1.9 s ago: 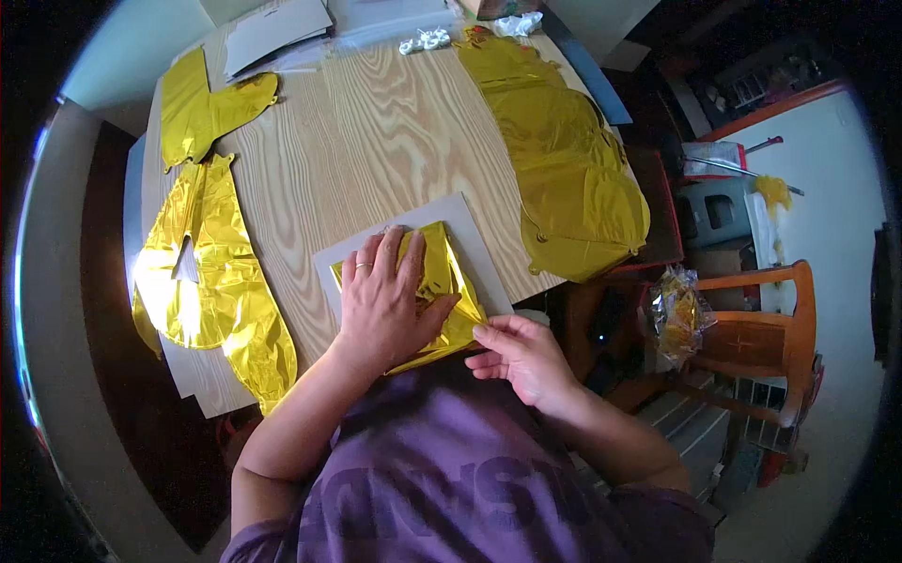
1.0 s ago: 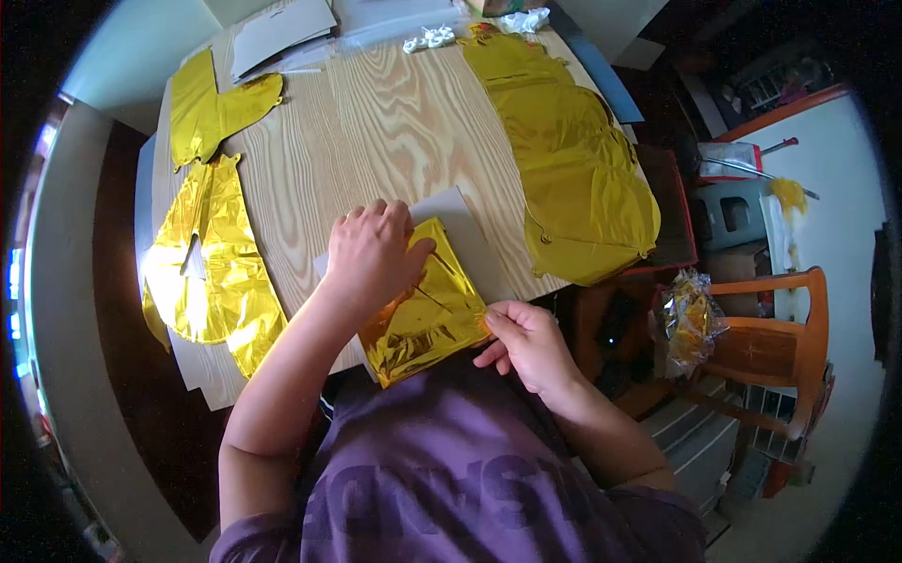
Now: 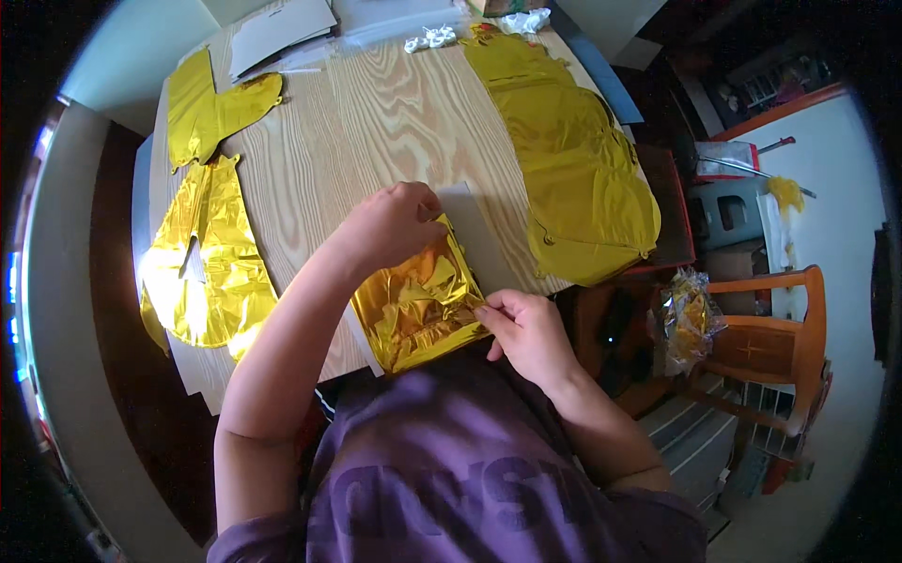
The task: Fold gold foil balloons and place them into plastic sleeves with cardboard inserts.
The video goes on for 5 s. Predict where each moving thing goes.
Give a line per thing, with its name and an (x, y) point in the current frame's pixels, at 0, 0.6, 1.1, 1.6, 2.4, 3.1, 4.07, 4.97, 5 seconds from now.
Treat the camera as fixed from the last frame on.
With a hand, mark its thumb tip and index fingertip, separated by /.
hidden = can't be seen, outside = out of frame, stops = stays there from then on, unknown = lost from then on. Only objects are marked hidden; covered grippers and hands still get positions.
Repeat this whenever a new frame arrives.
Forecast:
folded gold foil balloon: (414, 296) (417, 297) (421, 287) (414, 286) (417, 278) (403, 246) (411, 235) stops
grey cardboard insert: (420, 274) (420, 274) (420, 274) (420, 274) (411, 251) (398, 235) (405, 228) (405, 242) (405, 242)
left hand: (440, 227)/(425, 209) (434, 222)/(420, 224) (441, 198)/(417, 203) (440, 200)/(426, 199) (436, 199)/(421, 191) (454, 236)/(440, 182) (460, 248)/(463, 216) (461, 255)/(435, 203) (461, 255)/(435, 203)
right hand: (480, 310)/(480, 316) (482, 303)/(479, 307) (487, 288)/(484, 295) (475, 284)/(471, 287) (480, 276)/(474, 284) (477, 232)/(480, 225) (485, 235)/(486, 226) (470, 202)/(457, 179) (464, 191)/(452, 169)

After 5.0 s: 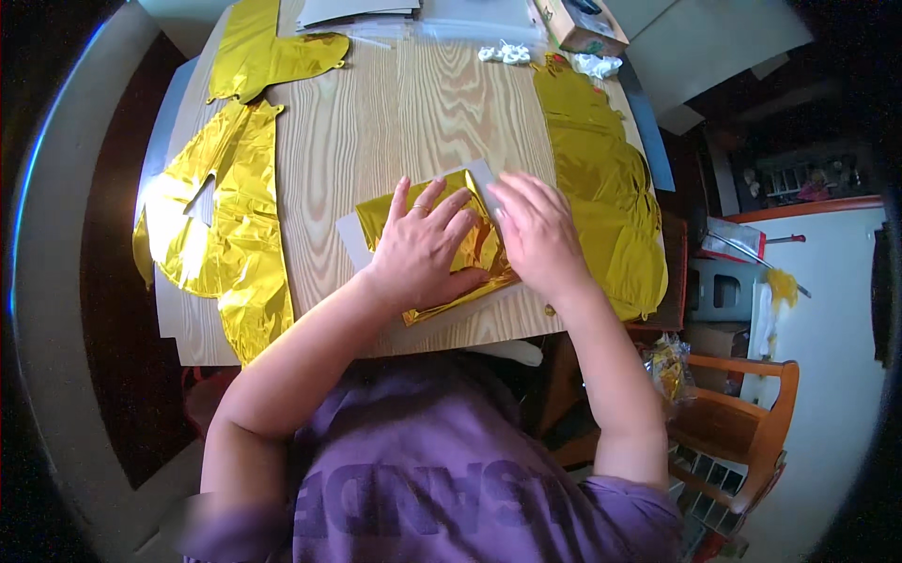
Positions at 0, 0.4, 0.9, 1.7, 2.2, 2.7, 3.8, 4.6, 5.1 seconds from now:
left hand: (478, 272)/(468, 215) (483, 276)/(471, 213) (480, 279)/(465, 212) (479, 287)/(460, 203) (449, 337)/(475, 274) (416, 378)/(433, 319) (499, 278)/(433, 202) (372, 211)/(349, 190) (383, 222)/(362, 202)
right hand: (501, 212)/(496, 188) (482, 184)/(480, 166) (474, 217)/(465, 180) (464, 227)/(461, 182) (455, 234)/(462, 181) unknown

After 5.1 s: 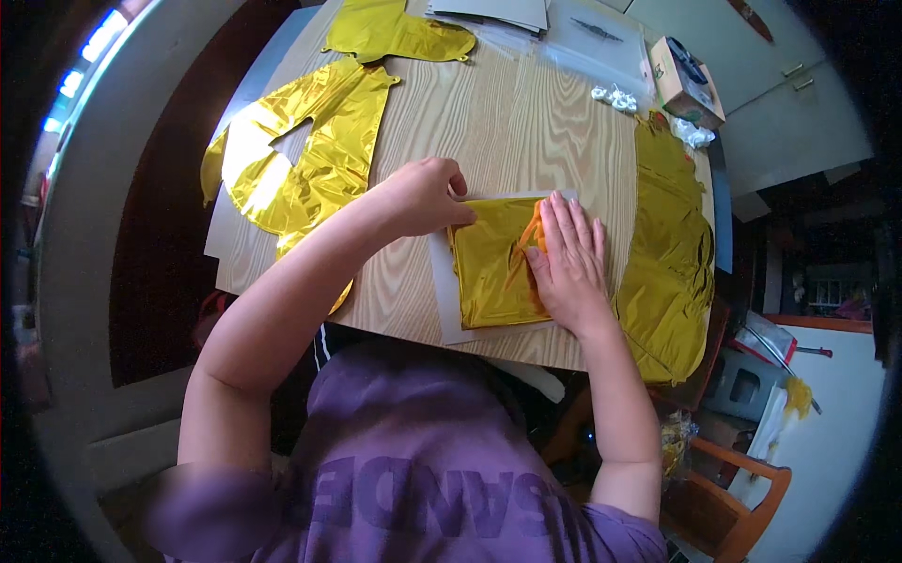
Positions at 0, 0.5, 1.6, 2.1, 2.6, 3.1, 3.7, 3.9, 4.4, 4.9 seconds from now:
left hand: (467, 217)/(450, 193) (458, 208)/(454, 193) (482, 301)/(481, 227) (466, 312)/(461, 218) (433, 326)/(450, 255) (515, 283)/(487, 205) (506, 297)/(472, 213) (506, 294)/(472, 209) (457, 242)/(464, 224) (448, 234)/(469, 222)

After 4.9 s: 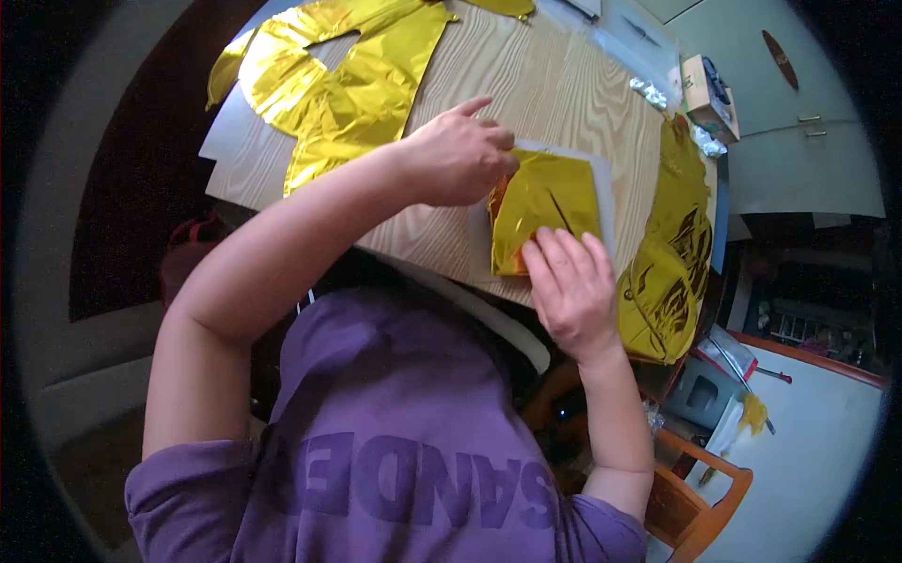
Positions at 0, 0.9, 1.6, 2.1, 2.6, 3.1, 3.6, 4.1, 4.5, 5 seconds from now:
folded gold foil balloon: (544, 211) (563, 189) (570, 166) (565, 165) (565, 156) (566, 155) (564, 162) (562, 164) (565, 171) (566, 176)
left hand: (485, 174)/(507, 167) (537, 171)/(555, 164) (542, 150)/(549, 141) (541, 132)/(544, 126) (553, 124)/(545, 121) (548, 120)/(544, 123) (545, 131)/(548, 128) (542, 133)/(556, 121) (543, 128)/(554, 115) (547, 138)/(555, 127)
right hand: (539, 273)/(534, 245) (559, 263)/(566, 246) (534, 211)/(537, 174) (534, 220)/(548, 189) (539, 214)/(565, 166) (536, 209)/(549, 181) (559, 194)/(568, 175) (560, 207)/(568, 179) (567, 251)/(564, 236) (563, 210)/(564, 199)

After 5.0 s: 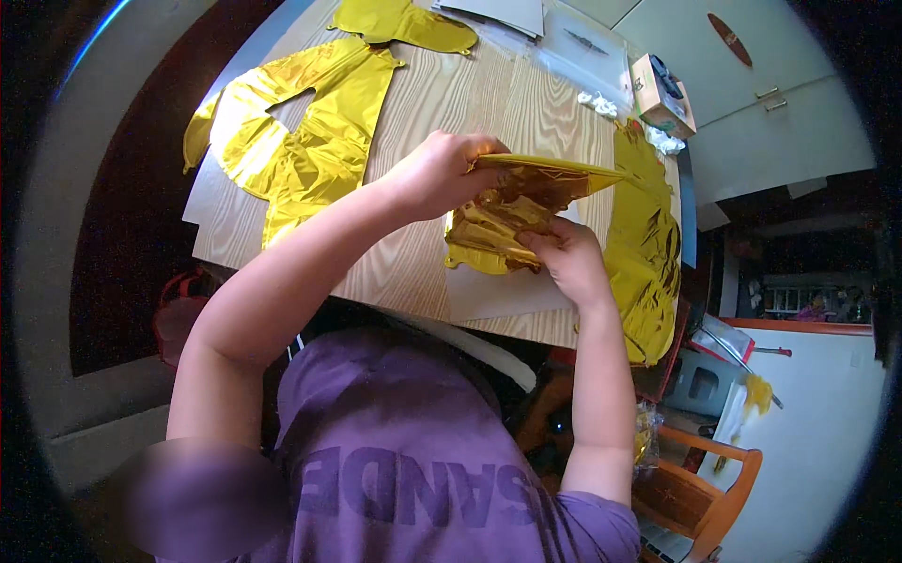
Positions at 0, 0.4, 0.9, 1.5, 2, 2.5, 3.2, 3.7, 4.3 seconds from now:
folded gold foil balloon: (519, 205) (519, 205) (527, 203) (538, 236) (511, 266) (510, 256) (503, 248) (508, 249) (512, 252)
left hand: (494, 173)/(502, 160) (494, 177)/(505, 163) (497, 180)/(508, 166) (498, 223)/(515, 208) (445, 302)/(505, 251) (476, 288)/(492, 202) (465, 279)/(482, 187) (467, 255)/(455, 175) (509, 275)/(493, 194)
right hand: (523, 237)/(523, 226) (517, 232)/(542, 207) (493, 242)/(495, 220) (498, 277)/(506, 250) (541, 319)/(540, 303) (518, 219)/(518, 186) (532, 208)/(535, 183) (581, 206)/(579, 183) (516, 243)/(549, 202)

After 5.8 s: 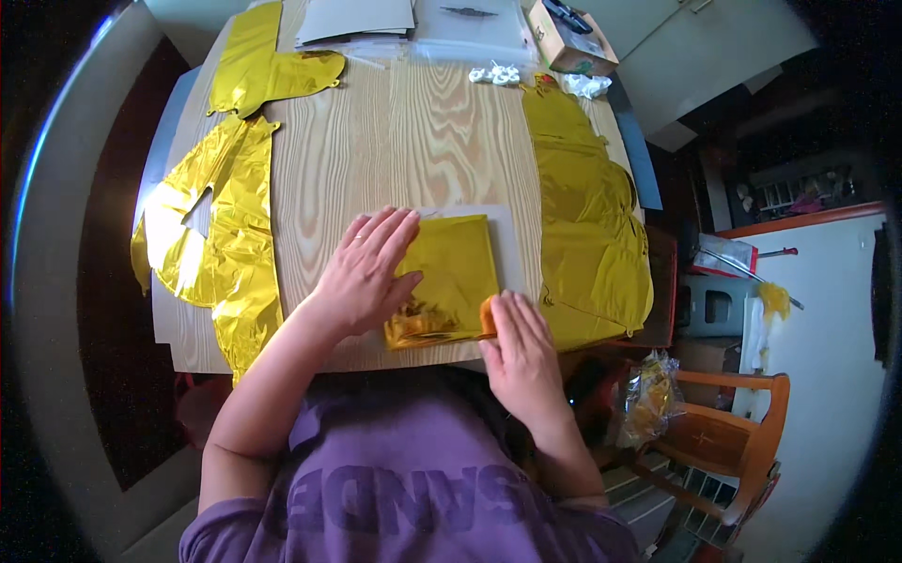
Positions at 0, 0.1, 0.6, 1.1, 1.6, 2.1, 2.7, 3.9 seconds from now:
folded gold foil balloon: (441, 279) (422, 295) (409, 304) (416, 304) (417, 301) (421, 301) (418, 295) (402, 262)
grey cardboard insert: (443, 274) (425, 288) (414, 296) (422, 295) stops
left hand: (413, 277)/(411, 214) (392, 292)/(390, 228) (357, 286)/(353, 225) (393, 316)/(383, 251) (333, 273)/(313, 212) (420, 314)/(390, 243) (411, 316)/(378, 242) (329, 250)/(324, 188)
right hand: (482, 341)/(500, 294) (464, 359)/(482, 309) (457, 304)/(460, 259) (439, 297)/(455, 245) (443, 293)/(459, 240) (456, 282)/(465, 234) (521, 145)/(518, 140) (496, 3)/(500, 9)

